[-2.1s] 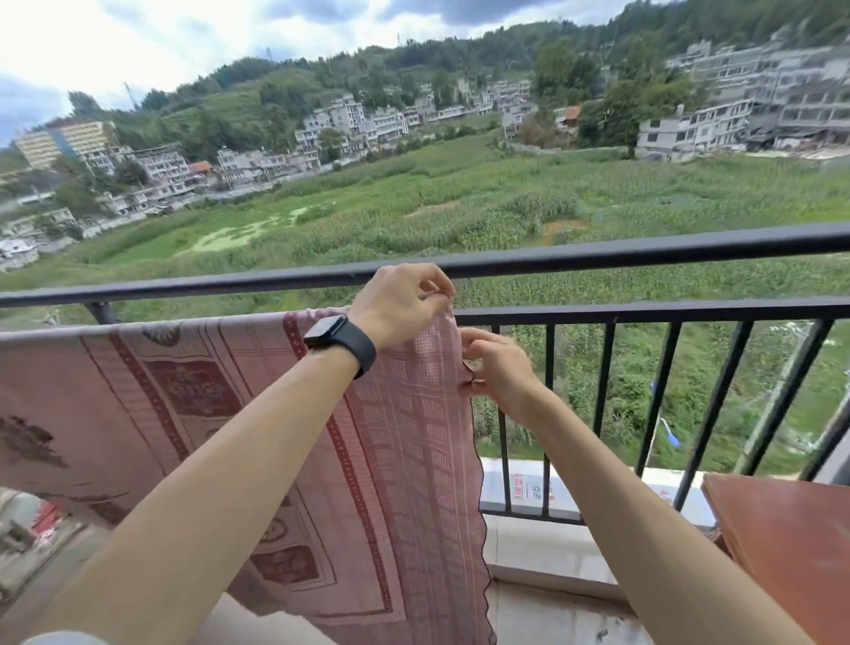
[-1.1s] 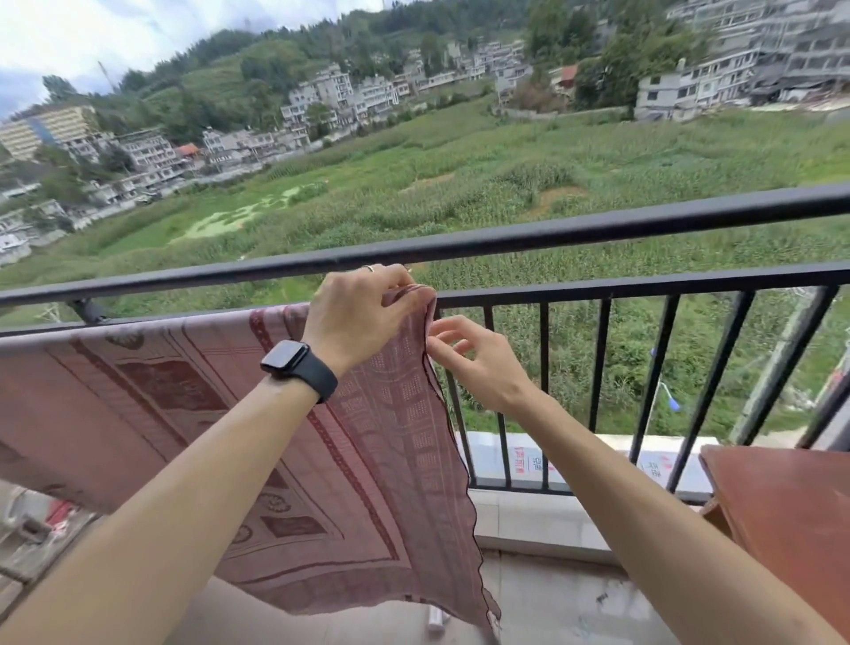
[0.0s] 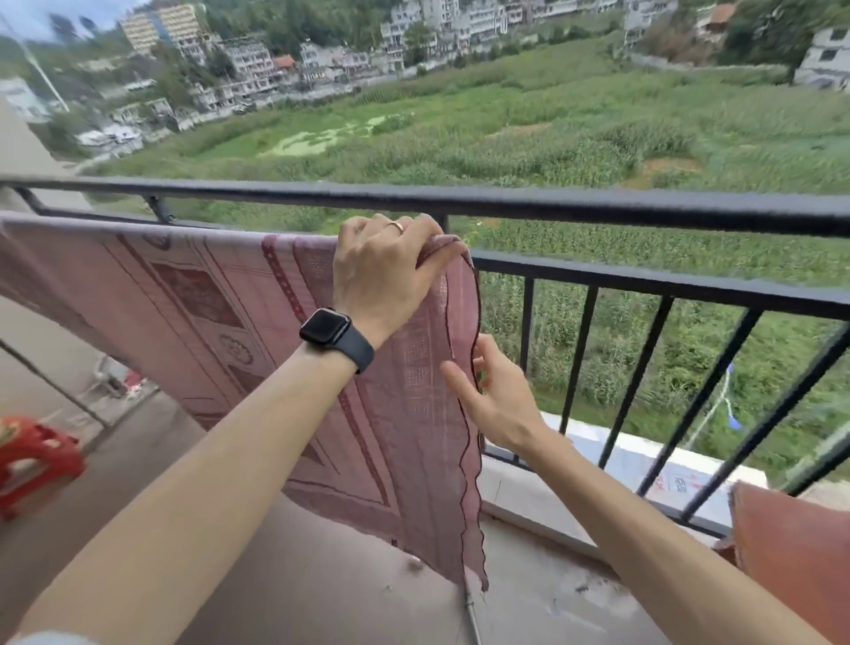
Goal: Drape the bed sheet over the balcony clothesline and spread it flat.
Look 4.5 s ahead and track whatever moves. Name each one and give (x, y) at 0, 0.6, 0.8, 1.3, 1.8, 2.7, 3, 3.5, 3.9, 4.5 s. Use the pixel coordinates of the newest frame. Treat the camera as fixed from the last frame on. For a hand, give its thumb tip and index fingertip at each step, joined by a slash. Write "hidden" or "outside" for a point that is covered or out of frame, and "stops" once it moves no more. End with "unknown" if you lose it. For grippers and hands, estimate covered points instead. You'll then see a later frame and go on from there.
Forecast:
pink patterned bed sheet: (252, 346) (200, 358) (318, 288) (318, 288) (318, 288) (318, 288) (318, 288) outside outside outside
left hand: (460, 242)/(428, 247) (377, 298)/(372, 261) (281, 471)/(280, 429) (11, 610)/(14, 572) outside outside outside outside outside outside
right hand: (439, 366)/(460, 361) (475, 374)/(478, 362) (374, 466)/(366, 453) (72, 568)/(63, 554) outside outside outside outside outside outside

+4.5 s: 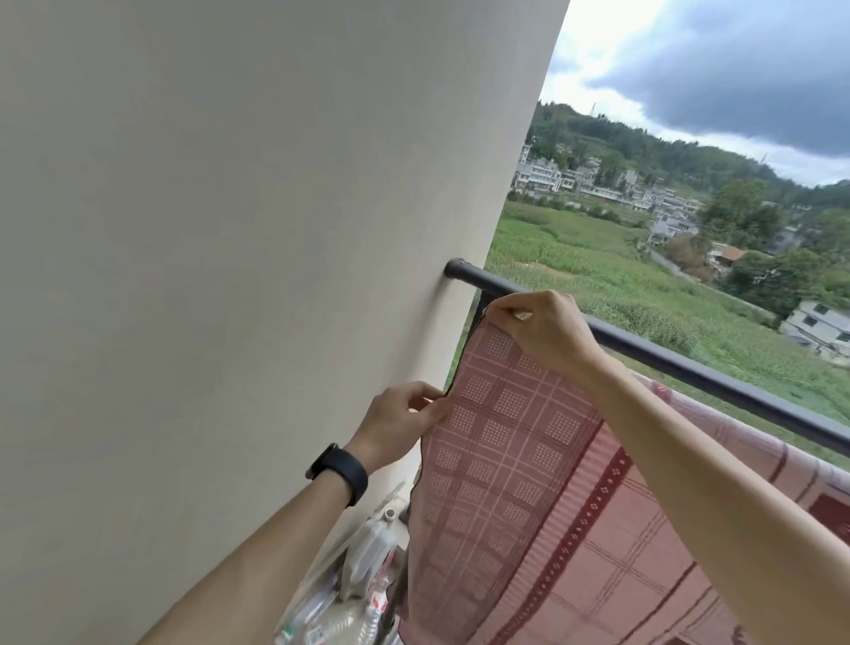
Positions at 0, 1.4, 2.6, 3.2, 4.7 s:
pink patterned bed sheet: (584, 519) (611, 565) (579, 552) (616, 563) (738, 633)
left hand: (451, 400)/(450, 403) (470, 413)/(459, 405) (424, 449)/(418, 453) (456, 351)/(454, 345) (566, 357)/(546, 347)
right hand: (497, 310)/(486, 309) (535, 354)/(557, 319) (499, 323)/(505, 312) (501, 336)/(515, 324) outside

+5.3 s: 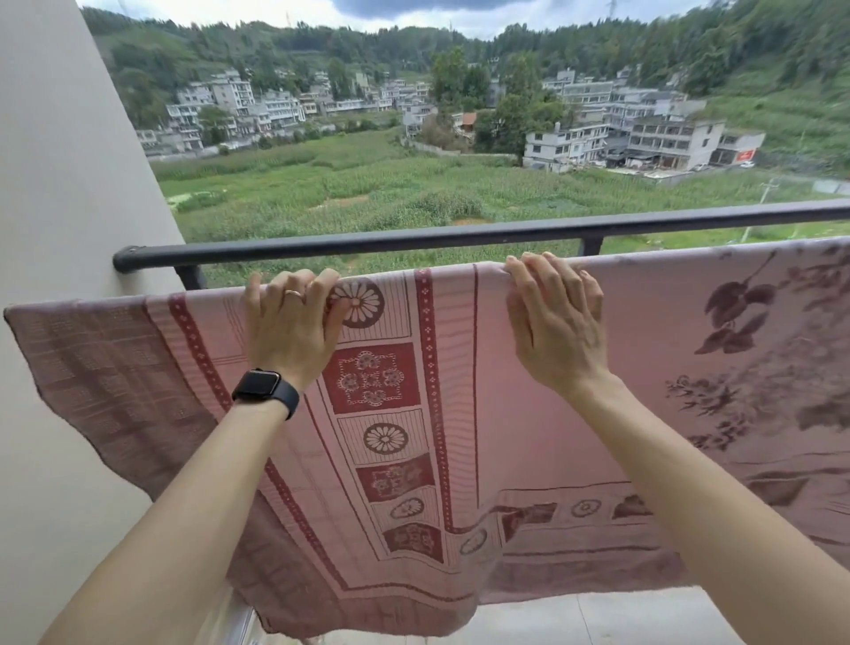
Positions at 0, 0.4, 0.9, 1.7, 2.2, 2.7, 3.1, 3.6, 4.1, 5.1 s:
pink patterned bed sheet: (491, 439) (568, 424) (611, 397) (774, 392) outside outside outside outside outside outside
left hand: (341, 299)/(324, 283) (444, 310)/(425, 264) (480, 293)/(456, 261) (595, 240)/(566, 279) (839, 221)/(782, 239) outside/(808, 236) outside outside outside outside
right hand: (516, 299)/(516, 267) (629, 263)/(636, 256) (686, 269)/(703, 255) (806, 220)/(794, 260) outside outside outside outside outside outside

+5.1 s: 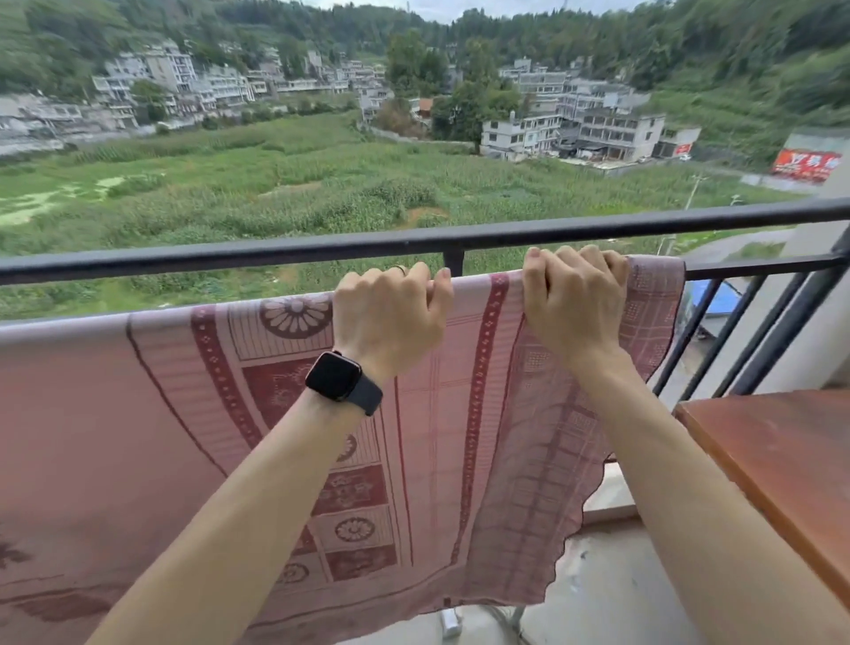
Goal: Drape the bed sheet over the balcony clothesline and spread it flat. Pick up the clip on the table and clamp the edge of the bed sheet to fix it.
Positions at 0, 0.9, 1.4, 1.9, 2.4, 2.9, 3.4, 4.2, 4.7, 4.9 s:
pink patterned bed sheet: (345, 452) (549, 438) (567, 436) (554, 424) (550, 425) (578, 420) stops
left hand: (436, 271)/(409, 307) (673, 255)/(636, 255) (669, 241)/(664, 251) (673, 246)/(667, 247) (684, 257)/(676, 252) (755, 356)/(760, 345) outside outside outside outside
right hand: (541, 251)/(539, 285) (672, 265)/(666, 261) (671, 269)/(653, 264) (655, 299)/(634, 284) (650, 313)/(655, 303) (814, 396)/(812, 373) outside outside outside outside

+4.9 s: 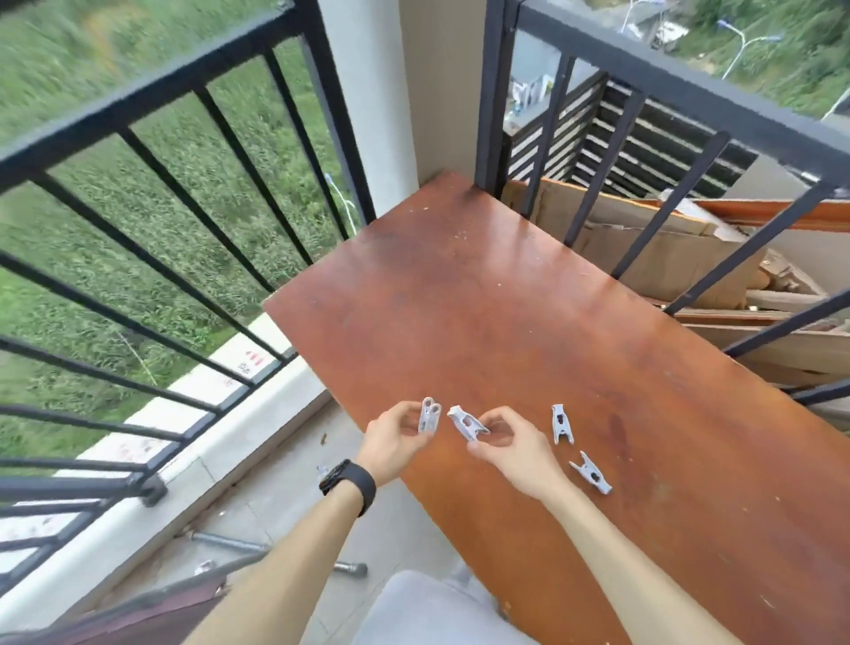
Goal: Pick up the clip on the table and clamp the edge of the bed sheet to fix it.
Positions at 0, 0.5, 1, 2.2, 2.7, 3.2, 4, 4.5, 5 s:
pink patterned bed sheet: (133, 625) (133, 625) (133, 625) hidden hidden hidden hidden hidden outside
white plastic clip: (466, 423) (203, 570) outside hidden hidden hidden hidden hidden hidden
white plastic clip: (429, 415) (131, 588) outside hidden hidden outside outside outside (137, 581)
left hand: (435, 431)/(429, 410) (174, 595)/(173, 579) outside unknown
right hand: (469, 445)/(479, 429) (211, 594)/(196, 574) outside unknown

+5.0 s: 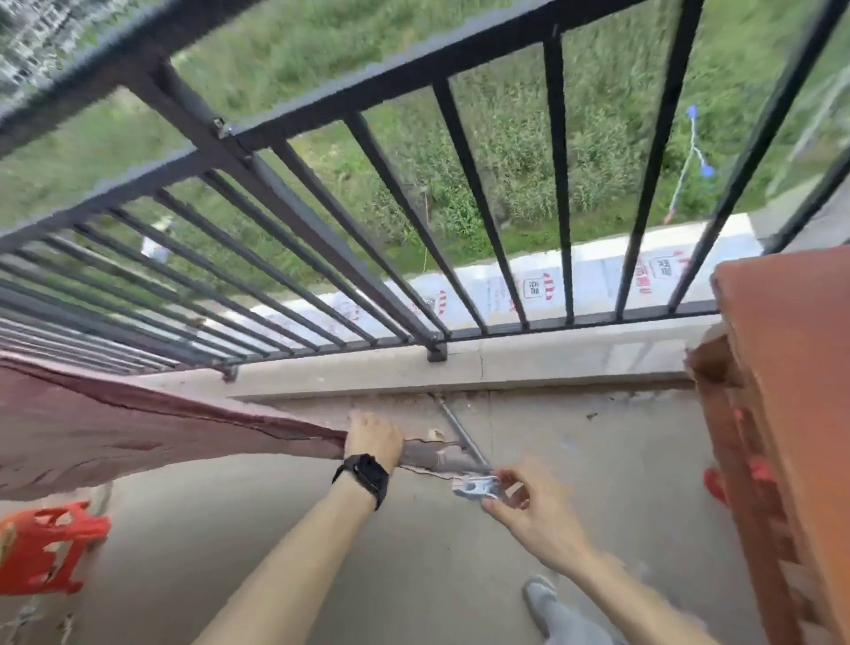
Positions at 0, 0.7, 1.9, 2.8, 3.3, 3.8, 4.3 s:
pink patterned bed sheet: (173, 432) (284, 447) (297, 463) (313, 465) (305, 464) (313, 464) (317, 460)
white plastic clip: (475, 488) (446, 506) (448, 498) (484, 464) (470, 472) (481, 478) (472, 469)
left hand: (382, 431)/(384, 423) (414, 454)/(414, 448) (430, 453)/(441, 457) (443, 455)/(451, 459) (428, 486)/(446, 483) (432, 489)/(451, 485) (440, 489)/(455, 486)
right hand: (480, 504)/(489, 484) (446, 510)/(448, 493) (450, 500)/(450, 486) (486, 475)/(490, 469) (473, 487)/(477, 477) (483, 492)/(487, 480) (487, 503)/(487, 461)

